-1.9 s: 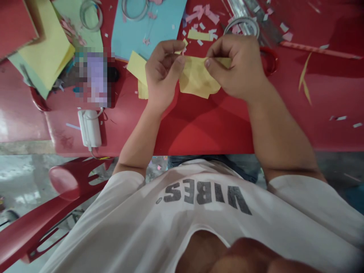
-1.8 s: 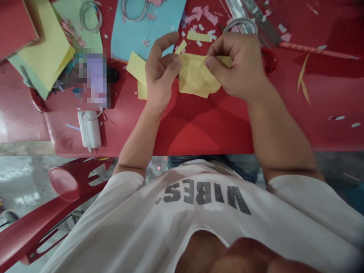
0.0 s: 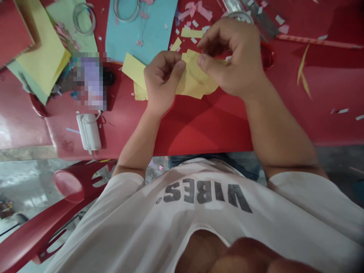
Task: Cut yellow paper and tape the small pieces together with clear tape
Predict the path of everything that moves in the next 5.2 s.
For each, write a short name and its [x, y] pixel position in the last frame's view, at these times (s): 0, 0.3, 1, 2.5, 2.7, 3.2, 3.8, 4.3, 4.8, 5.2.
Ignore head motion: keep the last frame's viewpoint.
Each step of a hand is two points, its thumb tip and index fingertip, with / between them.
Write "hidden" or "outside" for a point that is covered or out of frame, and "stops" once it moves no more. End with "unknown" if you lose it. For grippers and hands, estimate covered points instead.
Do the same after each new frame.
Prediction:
joined yellow paper pieces: [195, 76] [198, 79] [198, 80] [195, 84] [195, 84] [195, 83] [195, 81] [197, 82] [199, 83] [200, 86]
left hand: [181, 58]/[185, 64] [187, 67]/[187, 65] [190, 68]/[192, 69] [187, 69]/[191, 65] [185, 70]/[190, 63] [181, 58]/[190, 62] [183, 64]/[182, 68] [186, 64]/[186, 70] [192, 67]/[190, 66] [191, 72]/[186, 69]
right hand: [203, 63]/[199, 55] [200, 59]/[201, 68] [199, 59]/[203, 69] [197, 64]/[199, 70] [198, 63]/[196, 70] [197, 63]/[192, 68] [201, 59]/[197, 65] [198, 67]/[195, 66] [198, 68]/[205, 71] [200, 71]/[206, 74]

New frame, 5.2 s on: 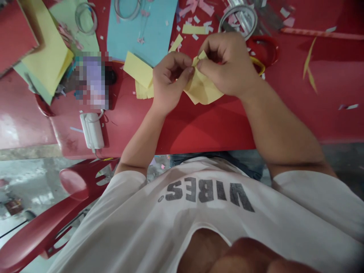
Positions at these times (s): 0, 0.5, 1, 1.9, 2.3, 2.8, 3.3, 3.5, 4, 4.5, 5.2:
joined yellow paper pieces: [202, 83] [200, 84] [198, 81] [199, 80] [198, 80] [196, 78] [191, 90] stops
roll of clear tape: [238, 24] [238, 24] [238, 24] [238, 24] [238, 24] [238, 24] [234, 21] [218, 25] [202, 44] [212, 39] [203, 41]
left hand: [192, 68]/[187, 66] [195, 69]/[191, 68] [192, 60]/[190, 66] [188, 61]/[192, 56] [190, 64]/[193, 58] [189, 70]/[183, 58] [167, 48]/[166, 50] [180, 62]/[176, 37] [197, 72]/[188, 39] [195, 71]/[187, 38] [176, 51]/[175, 65]
right hand: [202, 67]/[208, 70] [202, 68]/[210, 71] [198, 65]/[201, 64] [198, 64]/[200, 48] [199, 67]/[201, 47] [236, 22]/[228, 16] [232, 47]/[227, 41] [214, 47]/[216, 43] [194, 73]/[191, 62] [194, 67]/[202, 64] [189, 72]/[196, 77]

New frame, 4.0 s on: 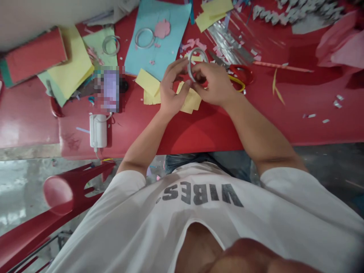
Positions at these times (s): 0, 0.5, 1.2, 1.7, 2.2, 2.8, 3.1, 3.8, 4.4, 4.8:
joined yellow paper pieces: [190, 99] [190, 99] [190, 99] [190, 99] [190, 99] [190, 99] [190, 99] [190, 99] [192, 94] [192, 91]
roll of clear tape: [198, 65] [204, 63] [198, 64] [222, 60] stops
left hand: [194, 83]/[188, 62] [193, 83]/[188, 62] [179, 69]/[178, 79] [189, 68]/[186, 73] [209, 85]/[215, 63] [218, 96]/[223, 73] [218, 100]/[225, 72] [224, 104]/[224, 69] [192, 105]/[189, 69] [194, 90]/[192, 64]
right hand: [192, 85]/[190, 78] [192, 81]/[198, 80] [189, 83]/[194, 87] [211, 71]/[215, 69] [224, 72]/[229, 71] [228, 76]/[241, 80] [229, 76]/[243, 85] [230, 80]/[245, 87] [216, 80]/[214, 77] [203, 92]/[208, 84]

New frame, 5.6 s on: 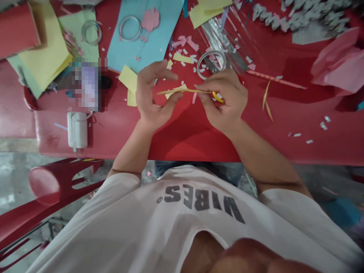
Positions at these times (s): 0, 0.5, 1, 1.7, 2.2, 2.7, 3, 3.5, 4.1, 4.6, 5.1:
joined yellow paper pieces: [182, 91] [186, 95] [188, 93] [187, 97] [187, 100] [194, 117] [190, 115] [190, 122] [189, 123] [195, 121] [197, 120]
right hand: [201, 92]/[197, 91] [199, 99]/[192, 96] [201, 97]/[195, 95] [199, 102]/[194, 96] [199, 99]/[198, 86] [200, 89]/[209, 90] [203, 91]/[210, 84] [200, 92]/[206, 83] [208, 85]/[206, 80] [206, 91]/[206, 90] [207, 89]/[203, 89]

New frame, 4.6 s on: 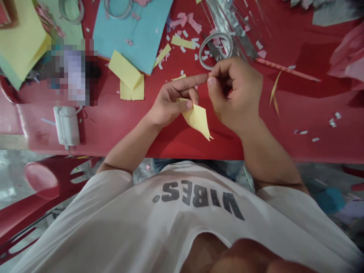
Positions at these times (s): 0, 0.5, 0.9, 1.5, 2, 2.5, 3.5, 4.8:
joined yellow paper pieces: [196, 118] [199, 117] [199, 121] [190, 127] [198, 121] [187, 90] [191, 92] [190, 100]
left hand: [196, 95]/[198, 78] [199, 89]/[200, 73] [204, 98]/[198, 63] [195, 88]/[201, 71] [197, 100]/[203, 78] [187, 99]/[174, 54] [193, 86]/[188, 80] [190, 95]/[189, 85]
right hand: [211, 83]/[210, 82] [212, 82]/[207, 82] [208, 85]/[197, 75] [209, 84]/[204, 78] [212, 85]/[209, 86] [225, 79]/[223, 72] [212, 85]/[207, 81] [214, 97]/[209, 75]

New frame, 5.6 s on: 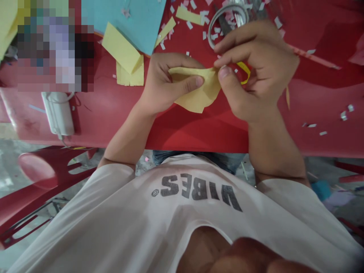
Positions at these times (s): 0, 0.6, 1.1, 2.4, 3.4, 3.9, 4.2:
left hand: [200, 91]/[201, 75] [204, 88]/[205, 76] [206, 86]/[208, 74] [201, 80]/[205, 74] [204, 77]/[206, 72] [202, 73]/[205, 67] [205, 76]/[207, 69]
right hand: [223, 77]/[214, 70] [217, 81]/[216, 75] [219, 80]/[214, 75] [213, 75]/[209, 72] [216, 76]/[208, 71] [214, 76]/[207, 70] [209, 75]/[207, 73]

